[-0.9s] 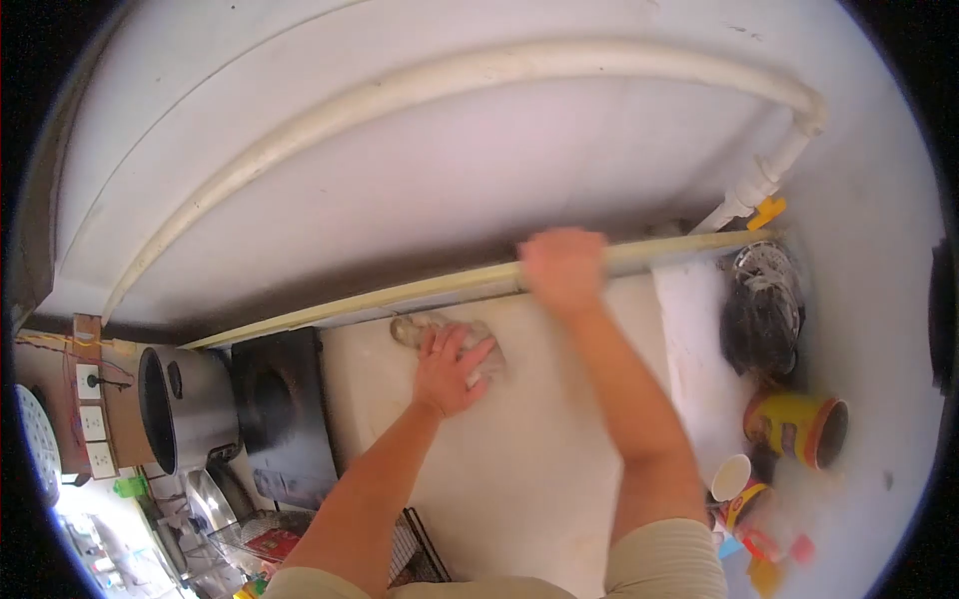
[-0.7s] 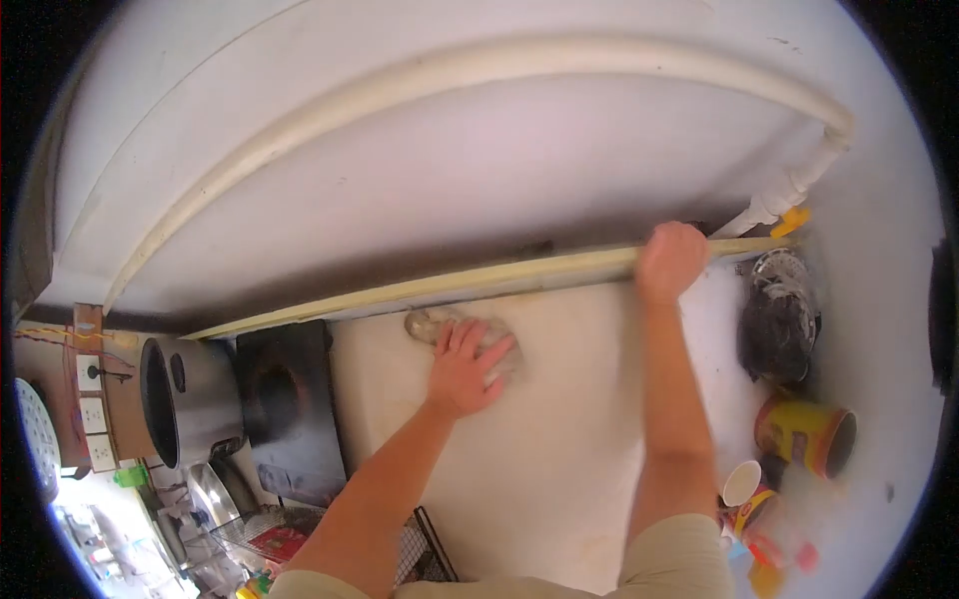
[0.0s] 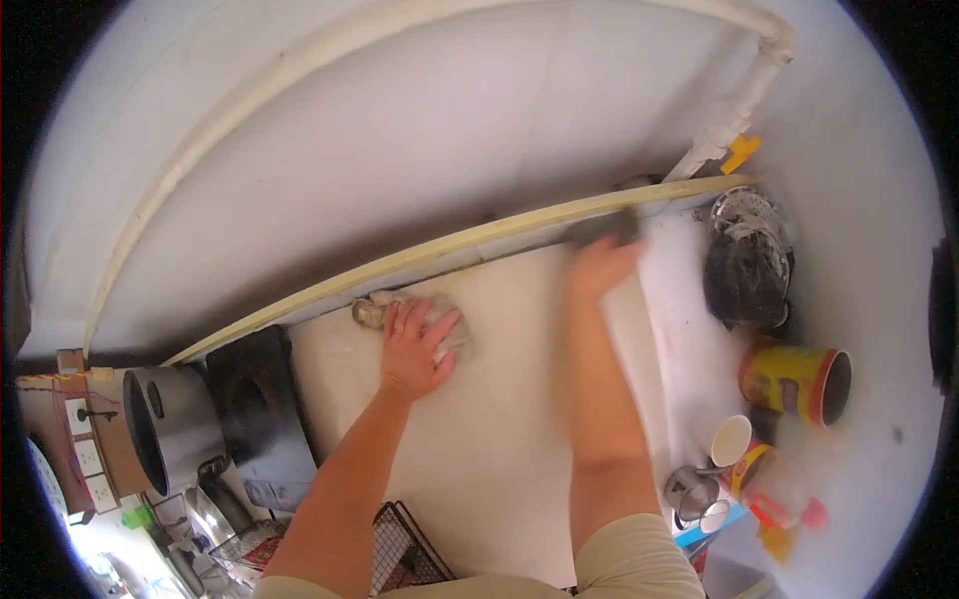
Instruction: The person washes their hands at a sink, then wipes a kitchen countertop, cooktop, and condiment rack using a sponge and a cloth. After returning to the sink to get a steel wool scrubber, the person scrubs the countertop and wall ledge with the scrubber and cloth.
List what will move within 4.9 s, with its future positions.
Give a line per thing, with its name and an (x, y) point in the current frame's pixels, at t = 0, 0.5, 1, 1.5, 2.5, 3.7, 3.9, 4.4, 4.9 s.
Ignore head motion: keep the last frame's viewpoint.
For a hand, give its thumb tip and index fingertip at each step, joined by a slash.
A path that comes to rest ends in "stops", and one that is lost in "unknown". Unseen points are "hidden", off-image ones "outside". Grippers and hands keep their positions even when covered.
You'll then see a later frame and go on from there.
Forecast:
stained beige cloth: (414, 322) (416, 320) (374, 322) (347, 349) (339, 353) (344, 343) stops
gray steel wool scrubber: (602, 231) (617, 228) (541, 256) (435, 291) (383, 318) (442, 284) (534, 245) (466, 264) (579, 237)
left hand: (450, 355)/(453, 314) (448, 351)/(453, 312) (413, 324)/(395, 295) (378, 336)/(347, 319) (379, 335)/(350, 319) (378, 333)/(350, 312) (378, 329)/(350, 310) (377, 328)/(351, 306) (375, 324)/(350, 302)
right hand: (597, 235)/(618, 226) (592, 222)/(597, 225) (556, 241)/(575, 240) (445, 281)/(458, 272) (416, 305)/(413, 301) (458, 274)/(462, 276) (547, 241)/(545, 244) (489, 251)/(496, 257) (589, 230)/(596, 228)

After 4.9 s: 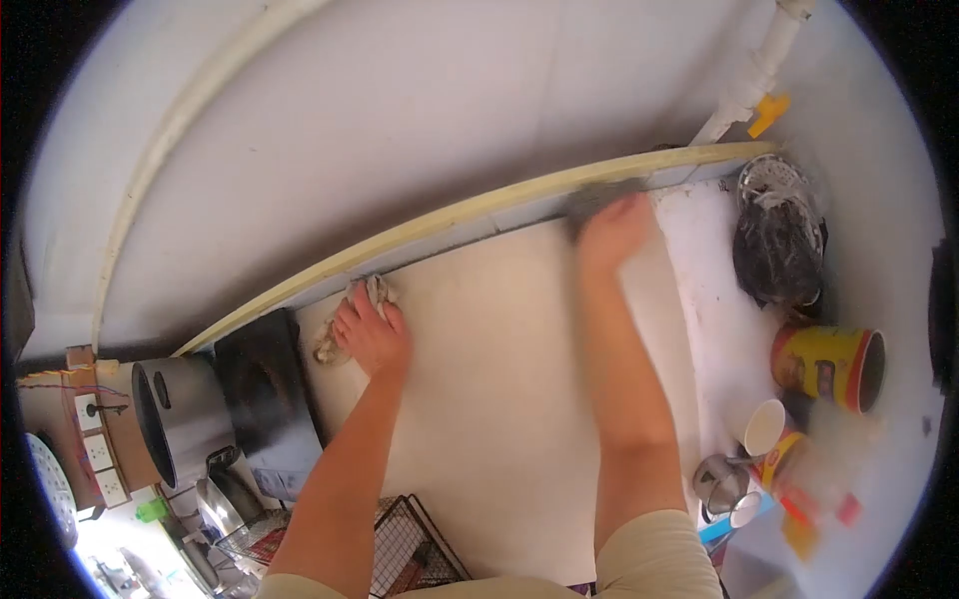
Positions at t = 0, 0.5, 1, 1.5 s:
gray steel wool scrubber: (601, 205) (654, 236) (673, 285) (526, 312)
right hand: (612, 197)/(619, 195) (660, 237)/(661, 226) (672, 277)/(687, 260) (519, 343)/(530, 311)

